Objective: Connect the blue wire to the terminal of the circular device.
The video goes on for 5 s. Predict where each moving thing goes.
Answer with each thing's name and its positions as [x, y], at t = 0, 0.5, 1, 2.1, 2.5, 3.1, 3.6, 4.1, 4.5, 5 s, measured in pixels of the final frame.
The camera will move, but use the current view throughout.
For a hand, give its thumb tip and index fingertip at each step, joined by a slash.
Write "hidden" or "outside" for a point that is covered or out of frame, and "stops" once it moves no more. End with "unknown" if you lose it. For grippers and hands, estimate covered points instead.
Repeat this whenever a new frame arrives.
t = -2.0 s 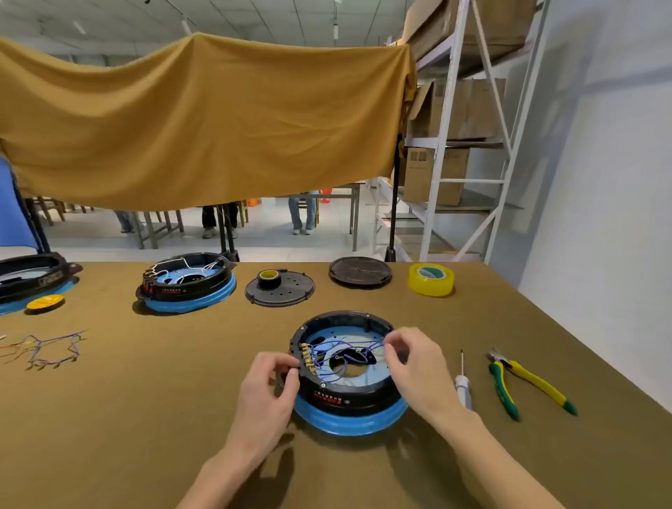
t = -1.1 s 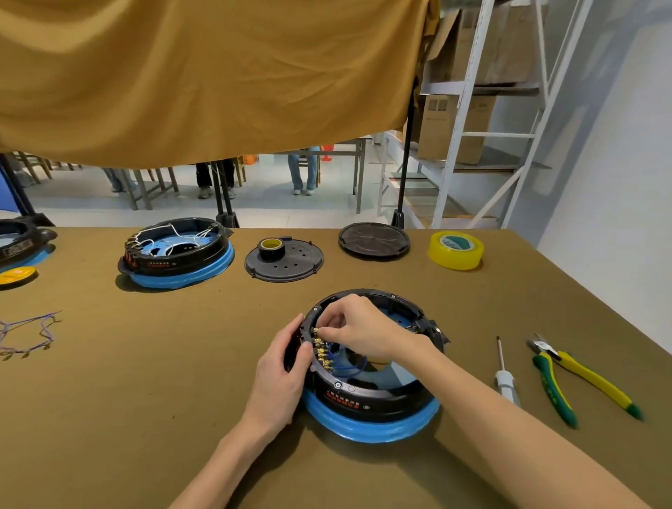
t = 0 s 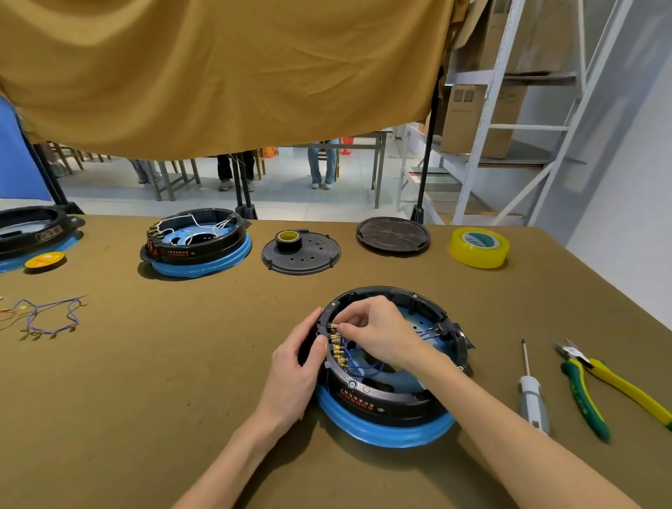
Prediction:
left hand: [323, 335]/[318, 305] [323, 335]/[319, 305] [325, 338]/[320, 306] [328, 334]/[330, 314] [323, 337]/[318, 311] [321, 342]/[314, 313] stops
right hand: [339, 324]/[330, 322] [342, 323]/[332, 321] [344, 323]/[332, 319] [336, 333]/[335, 337] [334, 333]/[333, 334] [331, 332]/[326, 332] [331, 336]/[326, 335] [332, 335]/[328, 335] [333, 336]/[329, 337] [337, 337]/[334, 332]

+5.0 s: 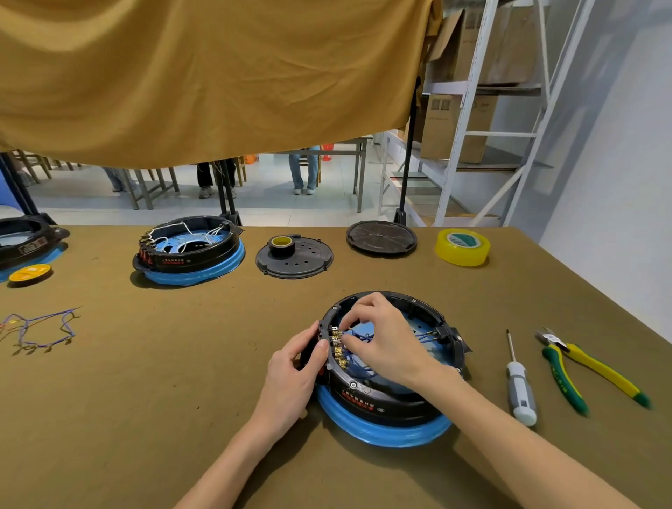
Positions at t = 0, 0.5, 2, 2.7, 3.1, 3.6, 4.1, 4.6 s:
short blue wire with brass connectors: hidden hidden hidden [397, 300] [472, 303] [485, 323] stops
left hand: [325, 340]/[316, 315] [325, 338]/[317, 312] [324, 340]/[320, 315] [332, 334]/[325, 307] [335, 330]/[338, 303] [331, 333]/[337, 303] [336, 339]/[337, 319] [422, 322]/[419, 325]
right hand: [341, 334]/[338, 330] [336, 346]/[334, 346] [346, 349]/[348, 353] [378, 299]/[373, 296] [473, 290]/[489, 272] [468, 292]/[464, 286] [410, 288]/[401, 300] [435, 292]/[411, 310]

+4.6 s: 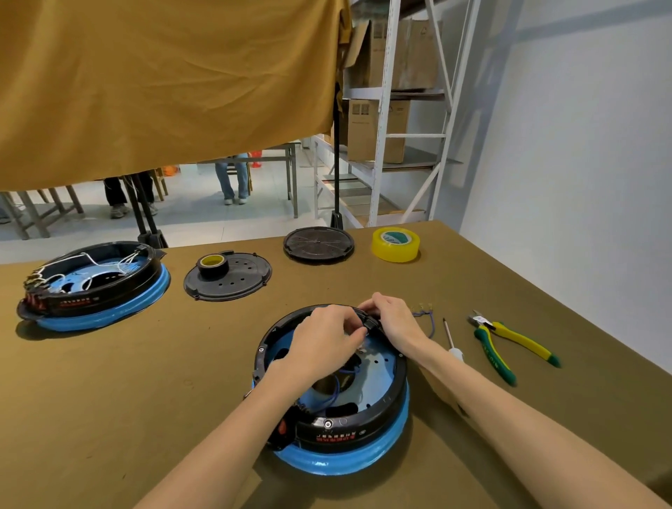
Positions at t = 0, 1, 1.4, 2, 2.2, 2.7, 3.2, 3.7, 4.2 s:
round black and blue device with blue wires: [332, 388] [324, 389] [324, 388] [340, 383] [343, 384] [347, 393] stops
left hand: [367, 327]/[364, 330] [361, 328]/[355, 335] [360, 325]/[356, 335] [272, 338]/[289, 320] [277, 342]/[279, 327] [278, 347]/[288, 326] stops
right hand: [376, 294]/[356, 315] [365, 305]/[365, 324] [369, 302]/[380, 330] [300, 372]/[303, 375] [302, 357]/[312, 353] [295, 351]/[297, 354] [293, 354]/[293, 359] stops

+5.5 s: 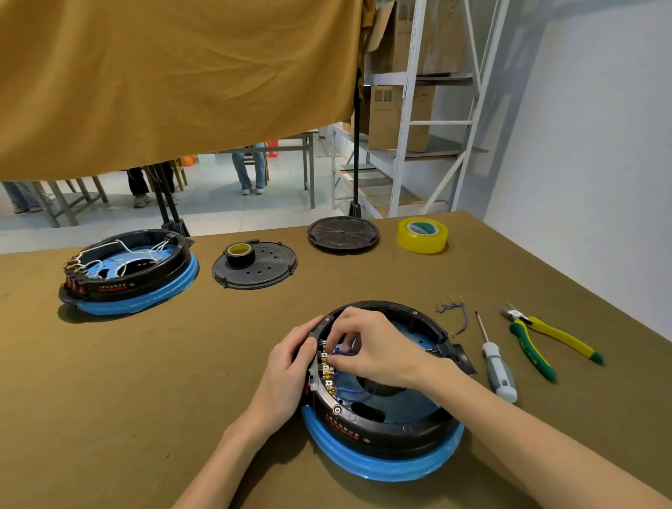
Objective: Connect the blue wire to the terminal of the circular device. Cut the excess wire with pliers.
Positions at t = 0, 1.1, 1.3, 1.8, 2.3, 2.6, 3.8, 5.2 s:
yellow and green cutting pliers: [544, 339] [544, 339] [544, 339] [544, 339] [551, 340] [527, 310] [373, 333] [361, 327]
right hand: [327, 359]/[327, 354] [323, 359]/[324, 358] [322, 358]/[322, 357] [374, 309]/[369, 307] [510, 325]/[549, 323] [506, 302]/[520, 313] [372, 348]/[370, 313] [369, 336]/[362, 313]

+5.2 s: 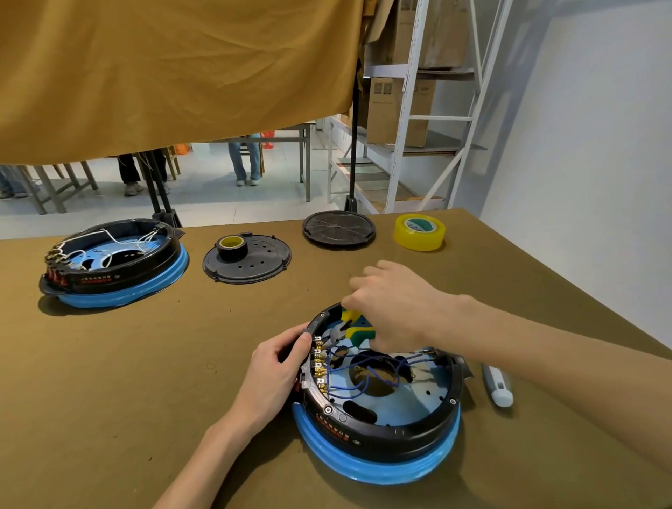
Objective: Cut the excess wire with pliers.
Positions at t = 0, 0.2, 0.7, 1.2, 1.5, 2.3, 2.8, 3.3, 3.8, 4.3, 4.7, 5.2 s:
round black and blue device with blue wires: [377, 390] [377, 390] [378, 391] [378, 392] [378, 393] [380, 400] [381, 404] [383, 405] stops
yellow and green cutting pliers: [357, 327] [358, 330] [359, 336] [357, 350] [363, 329] [364, 350] [368, 354] [371, 353] [374, 354] [380, 353] [380, 356] [387, 358]
left hand: [309, 330]/[322, 320] [310, 329]/[324, 319] [312, 328]/[324, 315] [312, 329]/[326, 316] [312, 329]/[325, 318] [313, 332]/[329, 322] [313, 332]/[330, 323] [313, 333]/[332, 323] [312, 336]/[328, 330] stops
right hand: [365, 336]/[357, 312] [365, 340]/[362, 318] [370, 339]/[371, 324] [366, 355]/[383, 342] [364, 337]/[356, 311] [374, 358]/[378, 334] [378, 361]/[373, 331] [378, 363]/[382, 342] [380, 365]/[376, 333] [377, 370]/[367, 332] [378, 374]/[379, 357] [386, 379]/[379, 340]

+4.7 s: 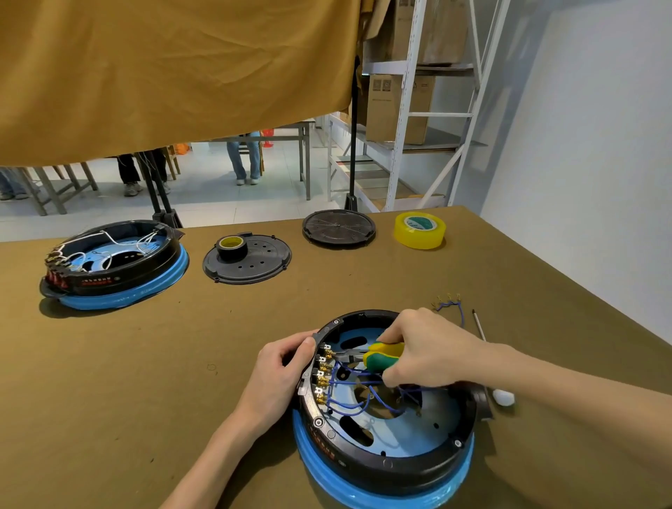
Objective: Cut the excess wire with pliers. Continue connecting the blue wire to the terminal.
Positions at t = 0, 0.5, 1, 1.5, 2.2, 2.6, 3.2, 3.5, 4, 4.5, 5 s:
yellow and green cutting pliers: [380, 356] [387, 357] [407, 289] [402, 301] stops
right hand: [378, 374]/[379, 357] [386, 379]/[379, 339] [389, 298]/[411, 296] [335, 333]/[340, 341] [323, 348]/[328, 353] [324, 349]/[330, 355] [325, 354]/[329, 356] [326, 366]/[332, 354] [322, 365]/[325, 367] [328, 363]/[326, 367] [340, 332]/[338, 340]

